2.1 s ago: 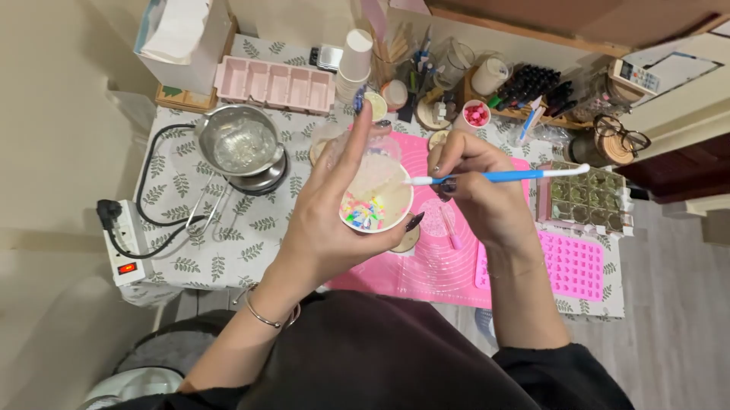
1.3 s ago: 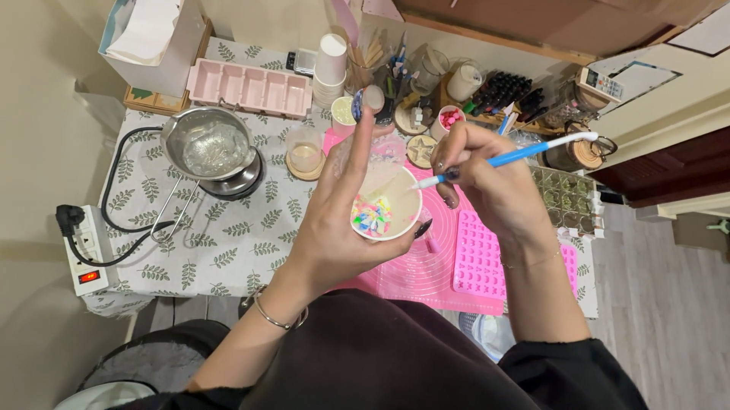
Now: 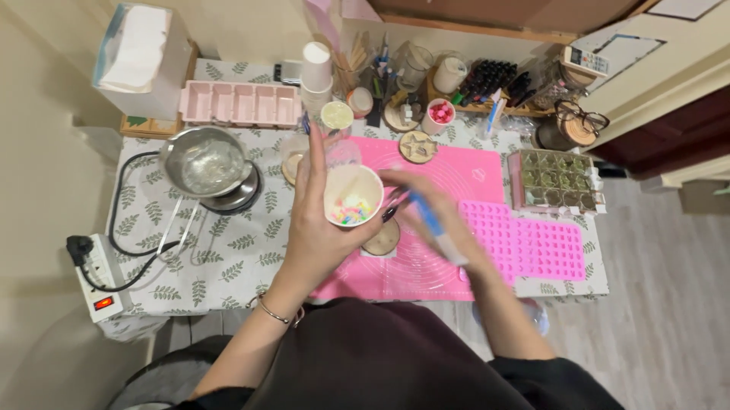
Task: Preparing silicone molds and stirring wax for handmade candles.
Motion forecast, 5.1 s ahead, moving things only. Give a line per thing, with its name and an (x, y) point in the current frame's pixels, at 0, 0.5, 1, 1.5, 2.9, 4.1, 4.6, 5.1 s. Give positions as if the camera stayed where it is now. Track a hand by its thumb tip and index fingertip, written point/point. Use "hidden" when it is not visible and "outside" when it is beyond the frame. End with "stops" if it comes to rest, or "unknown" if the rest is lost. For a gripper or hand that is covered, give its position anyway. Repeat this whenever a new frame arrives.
paper cup with colorful wax bits: (352, 196) (387, 176) (381, 150) hidden (375, 150) stops
blue and white sculpting tool: (431, 220) (405, 196) (392, 170) (350, 151) (266, 155) (260, 164) (257, 165) (295, 138)
clear silicone mold: (340, 154) (325, 155) (348, 217) hidden hidden hidden hidden hidden
white tissue sheet: (135, 48) (135, 48) (135, 48) (135, 48) (135, 48) (135, 48) (123, 54) outside
left hand: (386, 214)/(309, 124) (329, 165)/(293, 131) (348, 214)/(345, 215) (147, 115)/(116, 85) (128, 101)/(100, 80) (105, 91)/(107, 83) (96, 86)/(105, 78) outside
right hand: (395, 211)/(392, 173) (377, 194)/(396, 169) (374, 167)/(390, 140) (335, 148)/(337, 129) (253, 152)/(252, 141) (256, 158)/(250, 146) (254, 161)/(246, 148) (267, 123)/(251, 120)

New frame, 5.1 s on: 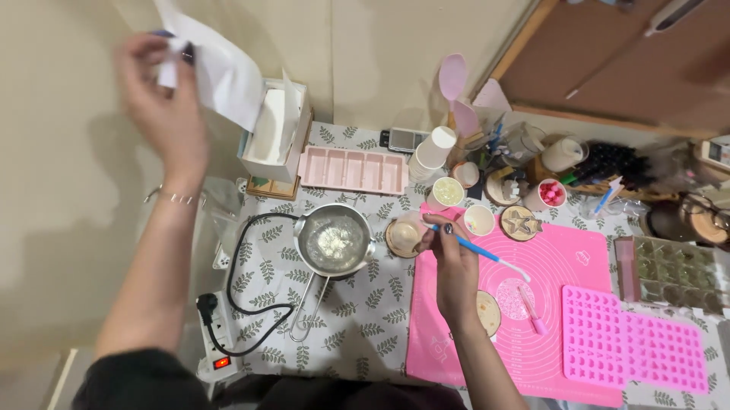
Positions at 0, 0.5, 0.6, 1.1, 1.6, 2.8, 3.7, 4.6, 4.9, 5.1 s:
blue and white sculpting tool: (476, 248) (593, 310) (632, 332) (653, 370) (654, 344) (588, 300) (633, 312) (575, 125) (523, 130) (523, 130)
white tissue sheet: (217, 71) (548, 269) (584, 289) (571, 355) (639, 385) (634, 329) (631, 354) (502, 308) (494, 304) (519, 304)
left hand: (184, 64)/(164, 44) (539, 323)/(519, 273) (597, 354)/(569, 294) (587, 363)/(575, 346) (658, 378)/(640, 375) (638, 355)/(635, 342) (642, 360)/(638, 347) (489, 305)/(481, 304) (489, 307)/(477, 304) (520, 305)/(504, 293)
right hand: (445, 228)/(427, 221) (596, 325)/(579, 310) (631, 346)/(618, 331) (651, 390)/(645, 379) (671, 368)/(645, 367) (645, 381)/(627, 373) (677, 359)/(654, 344) (603, 127)/(601, 120) (559, 129)/(573, 103) (559, 220)/(568, 190)

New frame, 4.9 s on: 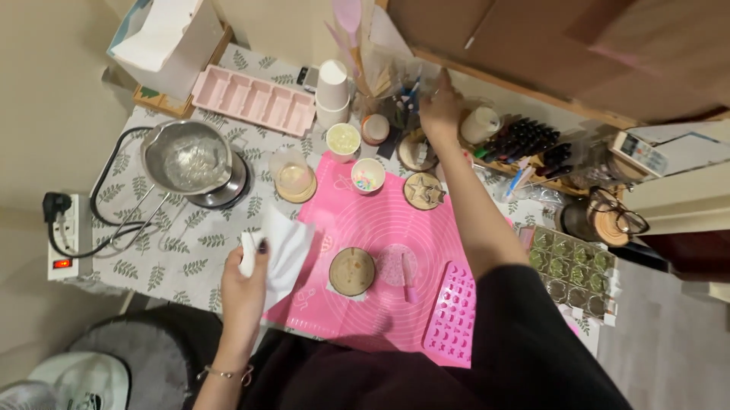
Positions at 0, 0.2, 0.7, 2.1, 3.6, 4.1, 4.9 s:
clear silicone mold: (308, 246) (308, 246) (308, 246) (320, 249) (323, 339) (330, 350) (270, 294)
white tissue sheet: (282, 253) (305, 257) (439, 280) (381, 293) (362, 323) (379, 263) (353, 280)
left hand: (261, 250)/(263, 249) (293, 254)/(290, 242) (326, 291)/(312, 264) (317, 241)/(307, 237) (346, 357)/(320, 289) (346, 372)/(342, 324) (280, 314)/(283, 279)
right hand: (427, 96)/(444, 69) (378, 182)/(400, 154) (452, 291)/(457, 279) (388, 297)/(387, 279) (413, 311)/(376, 292) (391, 348)/(385, 321) (359, 281)/(362, 265)

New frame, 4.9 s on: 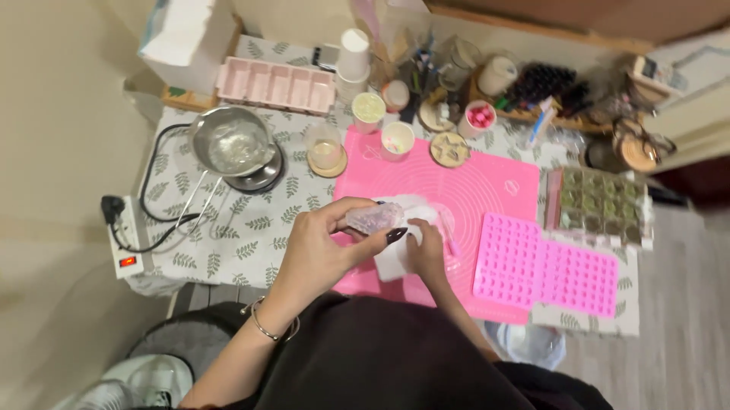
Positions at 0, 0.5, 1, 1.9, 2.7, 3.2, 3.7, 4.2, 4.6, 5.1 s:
clear silicone mold: (375, 219) (383, 240) (385, 245) (391, 252) (390, 254) (397, 272) (392, 252) stops
white tissue sheet: (401, 239) (385, 227) stops
left hand: (385, 238)/(378, 210) (378, 223)/(388, 233) (385, 230)/(396, 248) (385, 241)/(398, 256) (384, 239)/(401, 253) (390, 262)/(403, 273) (380, 229)/(403, 268) (388, 239)/(406, 257) stops
right hand: (411, 237)/(411, 221) (393, 252)/(410, 242) (383, 253)/(392, 252) (386, 261)/(410, 239) (391, 262)/(401, 258) (408, 279)/(409, 269) (404, 252)/(404, 252) (403, 251)/(405, 246) (394, 264)/(399, 256) (396, 266)/(402, 267)

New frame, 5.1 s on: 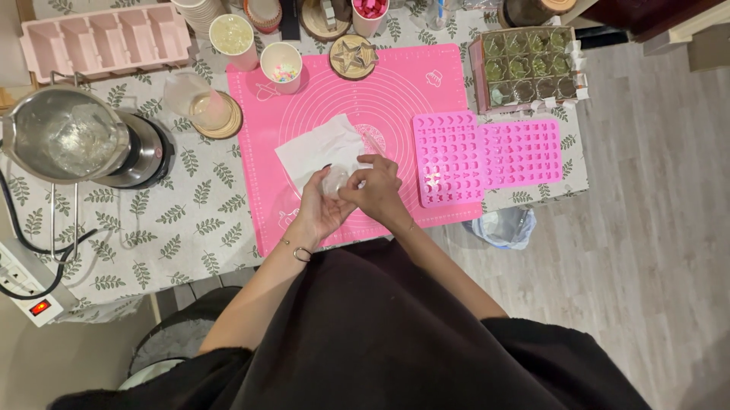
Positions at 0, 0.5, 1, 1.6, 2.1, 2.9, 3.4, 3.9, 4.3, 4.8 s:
clear silicone mold: (335, 181) (333, 179) (334, 178) (330, 179) (331, 179) (350, 205) (328, 185) (328, 183) (337, 187) (336, 189)
left hand: (326, 165)/(352, 178) (323, 164)/(351, 180) (323, 163)/(351, 177) (318, 166)/(345, 173) (318, 164)/(345, 175) (330, 201)/(346, 209) (341, 210)/(325, 161) (338, 197)/(328, 166) (340, 200)/(330, 174) (341, 204)/(330, 176)
right hand: (343, 196)/(351, 195) (334, 201)/(337, 184) (338, 193)/(344, 190) (337, 198)/(347, 190) (344, 190)/(350, 189) (365, 213)/(365, 211) (345, 185)/(344, 182) (343, 183)/(342, 175) (343, 191)/(348, 195) (344, 194)/(350, 194)

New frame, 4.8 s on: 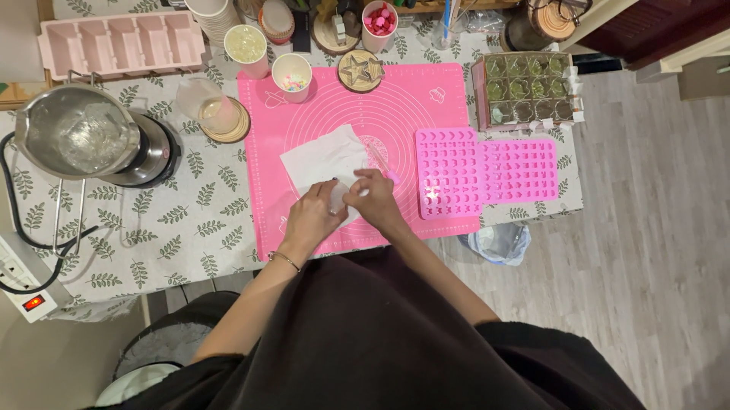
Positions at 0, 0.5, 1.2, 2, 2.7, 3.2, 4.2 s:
clear silicone mold: (339, 195) (339, 190) (341, 189) (318, 166) (313, 158) (305, 106) (313, 127)
left hand: (343, 209)/(333, 182) (342, 209)/(332, 179) (345, 207)/(337, 172) (289, 153)/(347, 158) (279, 149)/(346, 141) (269, 117)/(309, 93) (307, 136)/(305, 93)
right hand: (346, 200)/(352, 200) (337, 207)/(346, 194) (349, 198)/(351, 195) (361, 216)/(375, 216) (375, 184)/(370, 178) (340, 118)/(331, 93) (342, 134)/(324, 130)

